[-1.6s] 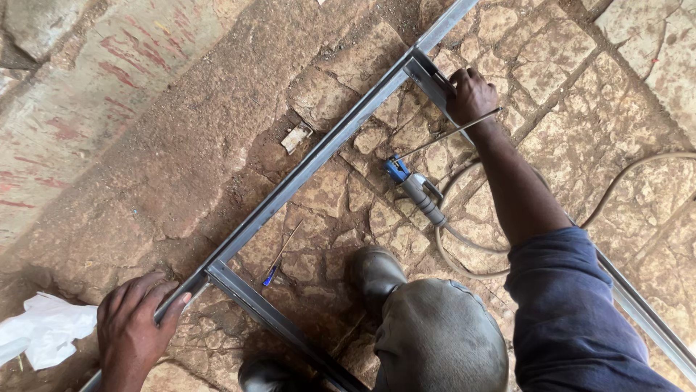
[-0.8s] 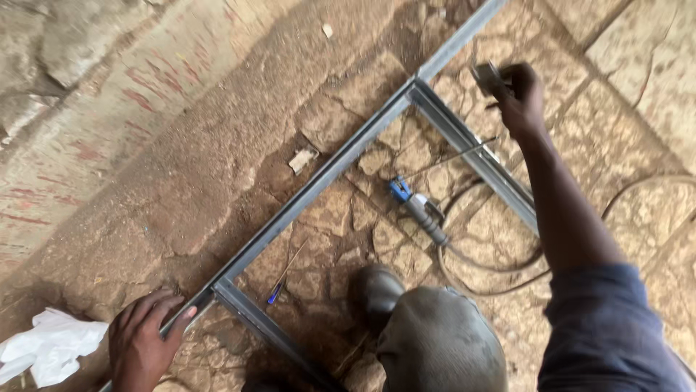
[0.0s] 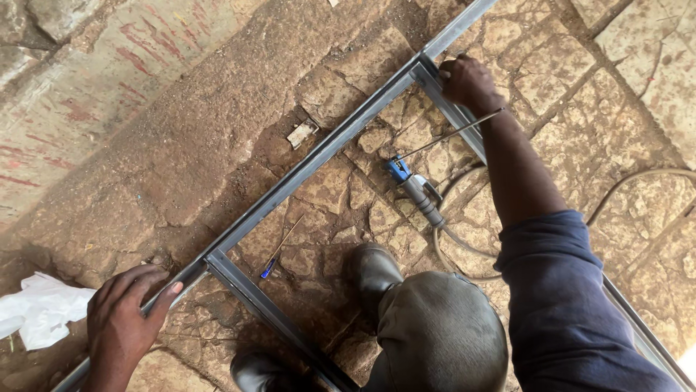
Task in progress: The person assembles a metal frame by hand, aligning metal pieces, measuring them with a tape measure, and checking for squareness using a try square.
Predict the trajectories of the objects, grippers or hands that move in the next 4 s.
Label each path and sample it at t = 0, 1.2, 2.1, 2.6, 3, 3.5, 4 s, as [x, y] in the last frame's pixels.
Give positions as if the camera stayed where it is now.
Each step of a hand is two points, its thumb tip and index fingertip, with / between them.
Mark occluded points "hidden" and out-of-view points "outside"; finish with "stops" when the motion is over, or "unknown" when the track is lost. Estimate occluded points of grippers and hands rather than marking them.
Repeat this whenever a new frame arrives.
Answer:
left hand: [177, 290]/[160, 279] [164, 287]/[144, 277] outside outside outside outside outside
right hand: [447, 80]/[438, 76] [462, 126]/[475, 119] [416, 222]/[418, 210] [309, 248]/[311, 236] [290, 296]/[292, 285] [292, 308]/[292, 295] [266, 339]/[251, 323]

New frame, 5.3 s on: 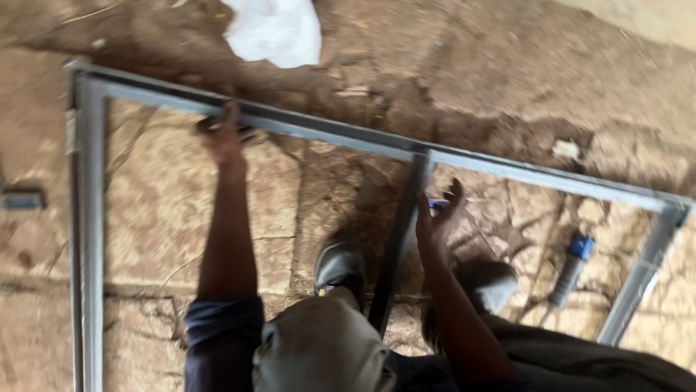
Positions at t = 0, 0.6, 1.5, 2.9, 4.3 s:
short steel angle bar: [256, 122] [262, 125] [269, 123] stops
left hand: [232, 102]/[216, 112] [227, 104]/[229, 113] [252, 107]/[255, 130] [338, 136]/[336, 145] outside
right hand: [419, 194]/[453, 178] [401, 206]/[405, 196] [403, 204]/[413, 193] [562, 114]/[541, 107] outside

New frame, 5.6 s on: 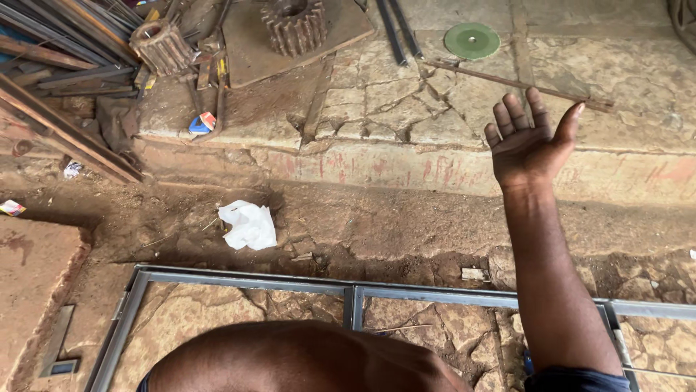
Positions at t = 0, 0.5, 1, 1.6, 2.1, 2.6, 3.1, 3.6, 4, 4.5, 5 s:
green tape measure: hidden hidden hidden [352, 153] [312, 294] [310, 319] [372, 311] [407, 305] [408, 299] stops
right hand: [582, 107]/[525, 92] [534, 113]/[482, 104] [433, 155]/[398, 140] [381, 150]/[365, 142] [325, 285]/[313, 294] [296, 331]/[292, 314] [383, 316]/[380, 309] [433, 313]/[430, 308] [420, 310]/[414, 307] [417, 309]/[403, 304] [418, 313]/[403, 305]

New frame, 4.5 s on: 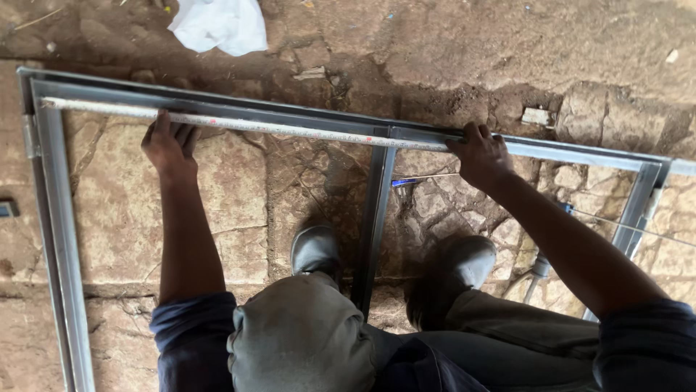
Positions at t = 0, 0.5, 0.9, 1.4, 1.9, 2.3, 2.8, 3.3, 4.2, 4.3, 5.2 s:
green tape measure: [465, 144] [465, 142] [464, 143] [464, 143] [417, 155] [322, 169] [324, 143] [278, 116] [288, 126] stops
left hand: [160, 115]/[173, 110] [172, 113]/[179, 113] [173, 114]/[179, 113] [172, 114]/[178, 113] [222, 116]/[222, 108] [338, 142]/[340, 141] [360, 150]/[352, 131] [296, 125]/[292, 116] [309, 132]/[304, 129] [308, 133]/[304, 129] [309, 130]/[309, 128]
right hand: [464, 153]/[445, 143] [466, 157]/[446, 144] [466, 158]/[446, 145] [467, 157]/[444, 143] [427, 166]/[405, 139] [340, 159]/[345, 135] [410, 127]/[408, 126] [551, 160]/[541, 161] [551, 158]/[552, 164] stops

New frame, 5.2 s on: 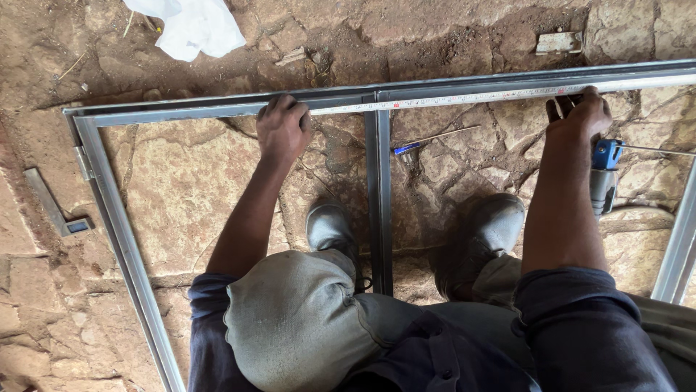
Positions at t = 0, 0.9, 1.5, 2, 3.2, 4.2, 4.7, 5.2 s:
green tape measure: [291, 114] [295, 115] [291, 137] [330, 184] stops
short steel angle bar: [226, 111] [226, 111] [226, 111] [222, 110] [226, 106] outside stops
left hand: [303, 112]/[303, 110] [318, 119]/[309, 102] [307, 118]/[258, 91] [230, 106]/[241, 112] [220, 95]/[228, 99] outside outside outside
right hand: [593, 89]/[592, 92] [597, 91]/[594, 95] [344, 135]/[330, 148] [337, 143]/[331, 131] [434, 94]/[435, 73] outside outside outside

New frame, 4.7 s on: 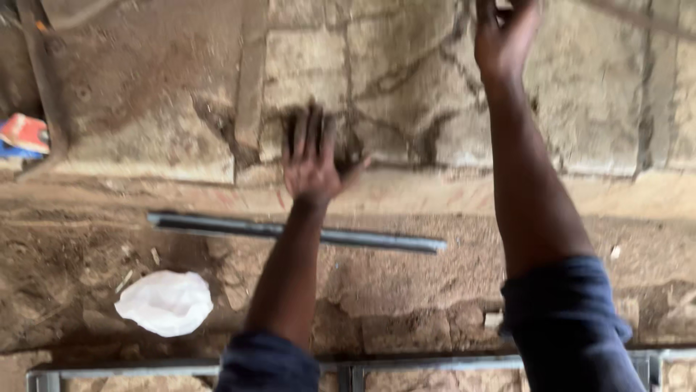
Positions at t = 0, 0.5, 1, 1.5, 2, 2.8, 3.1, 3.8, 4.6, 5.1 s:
short steel angle bar: hidden outside [469, 120] [398, 198] [273, 375] [209, 351] [194, 365] [199, 366] [203, 358] [202, 358]
left hand: [368, 161]/[330, 114] [374, 172]/[335, 117] [374, 168]/[337, 117] [388, 265]/[370, 221] [281, 379]/[274, 364] [221, 348]/[227, 325] [216, 365]/[213, 343] [209, 365]/[199, 360] [210, 363]/[199, 350] [208, 362]/[198, 354]
right hand: outside outside [494, 223]/[481, 201] [344, 333]/[347, 320] [338, 384]/[330, 375] [300, 361]/[287, 343] [295, 377]/[280, 360] outside/[344, 387] outside/[366, 377] outside/[370, 380]

